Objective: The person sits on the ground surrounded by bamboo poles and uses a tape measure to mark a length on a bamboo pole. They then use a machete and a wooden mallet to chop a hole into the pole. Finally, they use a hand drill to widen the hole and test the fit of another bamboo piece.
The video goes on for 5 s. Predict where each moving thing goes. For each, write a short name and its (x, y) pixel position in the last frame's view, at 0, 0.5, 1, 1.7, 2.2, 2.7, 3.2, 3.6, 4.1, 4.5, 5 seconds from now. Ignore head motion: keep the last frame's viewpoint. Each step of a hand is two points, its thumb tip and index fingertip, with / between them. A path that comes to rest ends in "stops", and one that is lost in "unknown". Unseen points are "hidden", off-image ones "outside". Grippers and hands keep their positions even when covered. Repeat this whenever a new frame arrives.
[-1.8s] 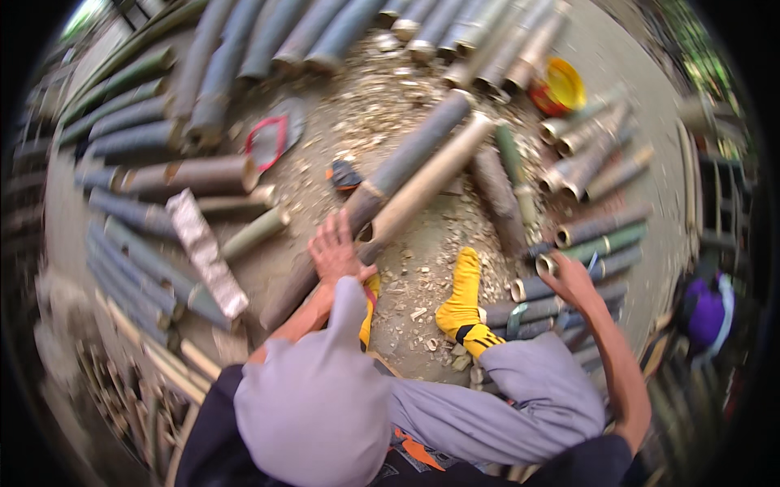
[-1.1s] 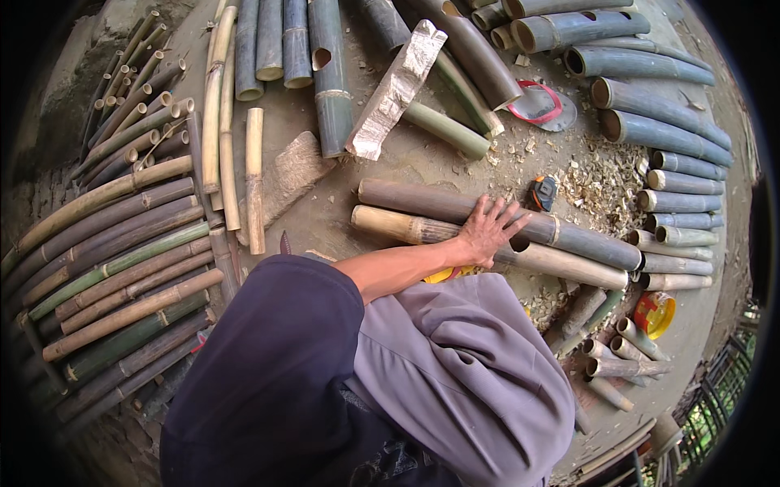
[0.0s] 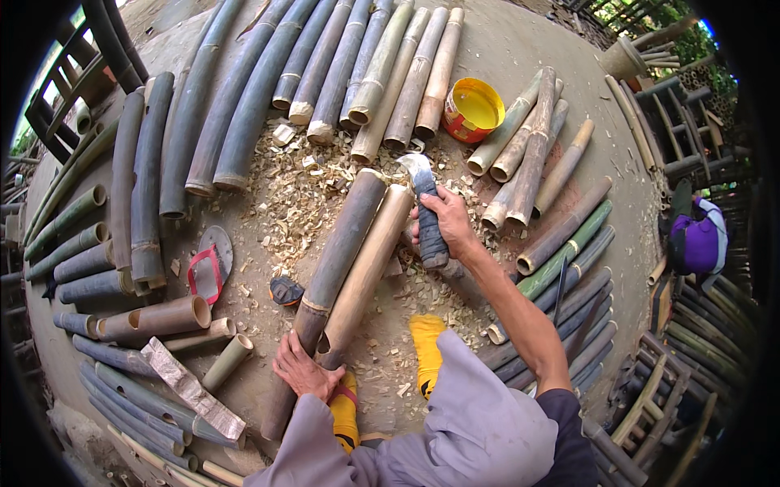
curved knife with black wrapped handle: (427, 209) (418, 191) (420, 192) (451, 220) (429, 191) (425, 192) (440, 235) (437, 291) (422, 305) (367, 347) (363, 346)
left hand: (339, 368)/(291, 331) (357, 311)/(313, 255) (364, 312)/(323, 253) (358, 352)/(306, 318) (347, 341)/(307, 310) (339, 329)/(311, 307) (354, 353)/(305, 320) (344, 366)/(293, 341) (344, 366)/(293, 332) (352, 360)/(296, 330) (350, 361)/(298, 329)
right hand: (427, 191)/(426, 194) (409, 187)/(413, 183) (410, 191)/(414, 186) (449, 197)/(451, 190) (429, 155)/(426, 167) (424, 156)/(422, 166) (435, 217)/(444, 201) (432, 287)/(432, 280) (414, 313)/(408, 291) (371, 359)/(347, 341) (363, 357)/(344, 342)

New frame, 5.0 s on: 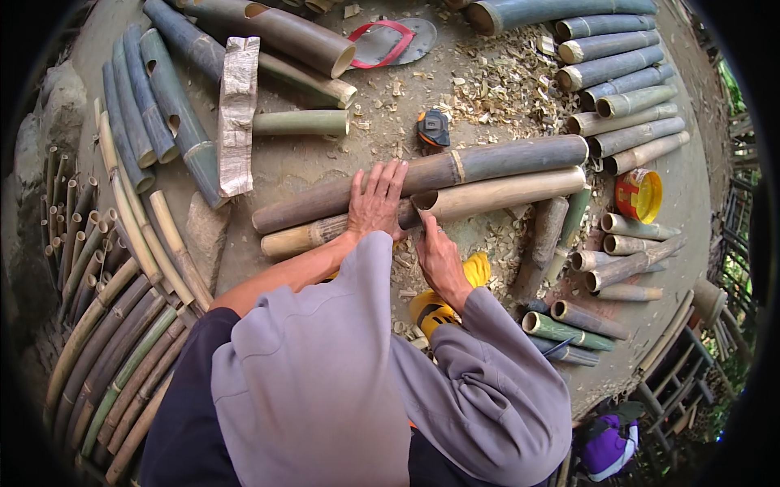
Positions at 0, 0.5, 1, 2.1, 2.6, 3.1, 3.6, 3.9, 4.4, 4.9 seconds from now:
curved knife with black wrapped handle: (429, 231) (428, 234) (455, 225) (461, 218) (453, 222) (450, 223) (526, 298) (522, 382) (511, 345) hidden
tan bamboo pole with a hole: (436, 206) (436, 206) (436, 206) (436, 206) (436, 206) (436, 206) (436, 206) (436, 206) (455, 182) (446, 197)
left hand: (399, 230)/(403, 164) (404, 230)/(404, 163) (402, 232)/(401, 165) (401, 233)/(400, 164) (402, 233)/(401, 164) (400, 234)/(400, 166) (396, 214)/(396, 151) (395, 210)/(397, 151) (375, 218)/(386, 187) (390, 213)/(400, 182)
right hand: (421, 240)/(423, 213) (425, 233)/(426, 208) (449, 237)/(456, 207) (449, 226)/(450, 196) (445, 234)/(450, 207) (440, 235)/(448, 219) (496, 286)/(514, 278) (492, 365)/(520, 365) (486, 344)/(509, 345) (483, 354)/(505, 356)

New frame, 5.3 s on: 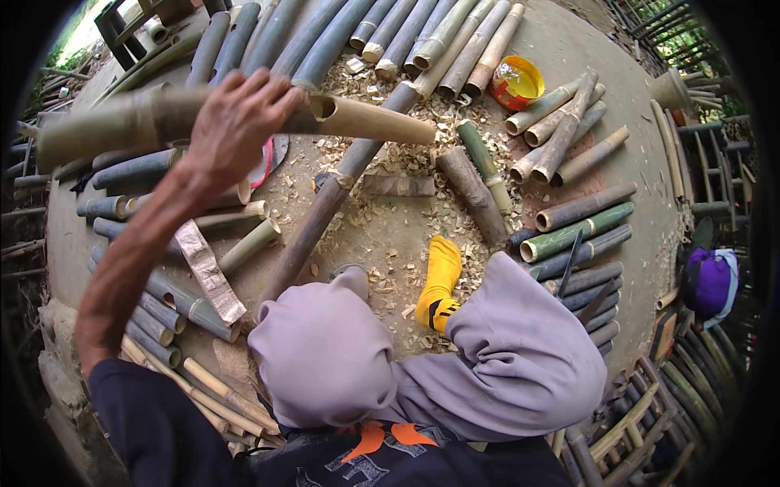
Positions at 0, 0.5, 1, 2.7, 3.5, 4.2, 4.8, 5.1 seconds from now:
tan bamboo pole with a hole: (250, 116) (381, 89) (393, 79) (369, 53) stops
dark grey-brown bamboo pole: (335, 192) (335, 192) (335, 192) (401, 211) (391, 203) (396, 202) (399, 182) (399, 182)
short green bamboo piece with pale end: (485, 167) (485, 167) (485, 167) (485, 167) (485, 167) (480, 166) (503, 188) (469, 183)
left hand: (258, 118)/(289, 95) (395, 47)/(416, 48) (377, 215)/(353, 159) (412, 227)/(400, 224) (400, 225)/(392, 224) (407, 242)/(398, 240) (411, 179)/(438, 142) (446, 213)/(452, 183)
right hand: (504, 277)/(521, 256) (364, 203)/(377, 149) (362, 174)/(386, 135) (457, 282)/(462, 270) (409, 350)/(402, 330) (503, 207)/(512, 196) (543, 206)/(530, 209) (558, 223)/(555, 204)

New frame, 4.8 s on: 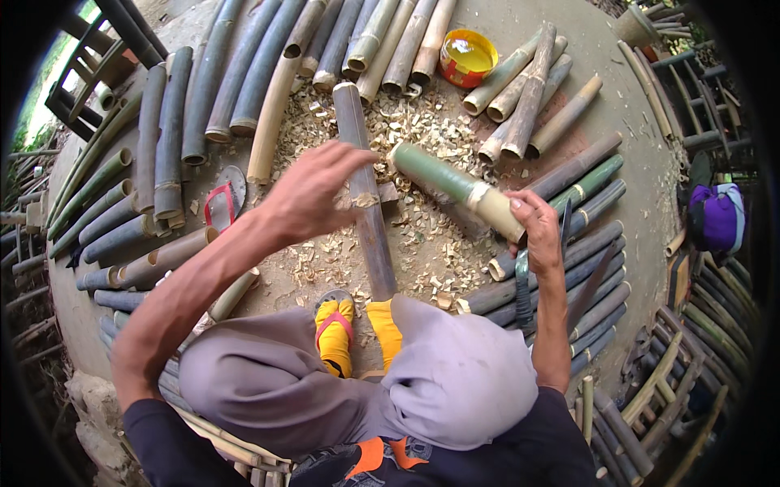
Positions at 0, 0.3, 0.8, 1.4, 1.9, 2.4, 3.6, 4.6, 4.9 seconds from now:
short green bamboo piece with pale end: (461, 191) (421, 191) (337, 225) (338, 249) (338, 264) (340, 261) (431, 169) (405, 114) (405, 114)
long machete: (564, 234) (564, 234) (559, 248) (558, 249) (412, 207) (419, 220) (498, 206) (325, 227) (319, 227)
wooden log mallet: (463, 217) (463, 217) (463, 217) (463, 217) (463, 217) (463, 217) (463, 217) (384, 204) (373, 203)
left hand: (359, 204)/(377, 158) (404, 231)/(405, 196) (355, 243)/(344, 210) (353, 263)/(346, 229) (350, 266)/(348, 239) (351, 265)/(349, 233) (468, 238)/(443, 194) (298, 243)/(287, 243) (293, 242)/(282, 241)
right hand: (515, 198)/(503, 202) (535, 214)/(531, 190) (540, 300)/(559, 282) (531, 277)/(550, 270) (469, 228)/(468, 209) (473, 228)/(475, 210) (507, 281)/(526, 248) (416, 267)/(439, 209) (411, 268)/(428, 208)

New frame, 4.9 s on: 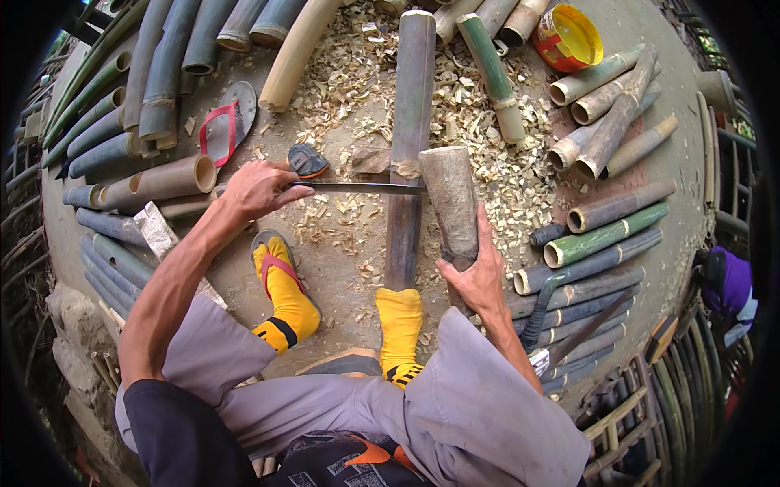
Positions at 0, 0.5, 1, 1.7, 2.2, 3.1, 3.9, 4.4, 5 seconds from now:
long machete: (347, 187) (346, 187) (345, 180) (347, 190) (340, 203) (338, 230) stops
wooden log mallet: (452, 213) (449, 214) (421, 179) (452, 151) (481, 211) (446, 247) (418, 286) (419, 284) (422, 281)
left hand: (308, 195)/(294, 187) (309, 192)/(292, 185) (315, 187)/(289, 182) (313, 197)/(293, 191) (286, 232)/(281, 220) (276, 227)/(274, 218) stops
right hand: (443, 263)/(486, 202) (441, 262)/(481, 201) (456, 240)/(453, 173) (445, 222)/(491, 131) (466, 253)/(484, 212) (435, 288)/(467, 253) (439, 325)/(455, 276) (437, 322)/(456, 272) (446, 321)/(459, 270)

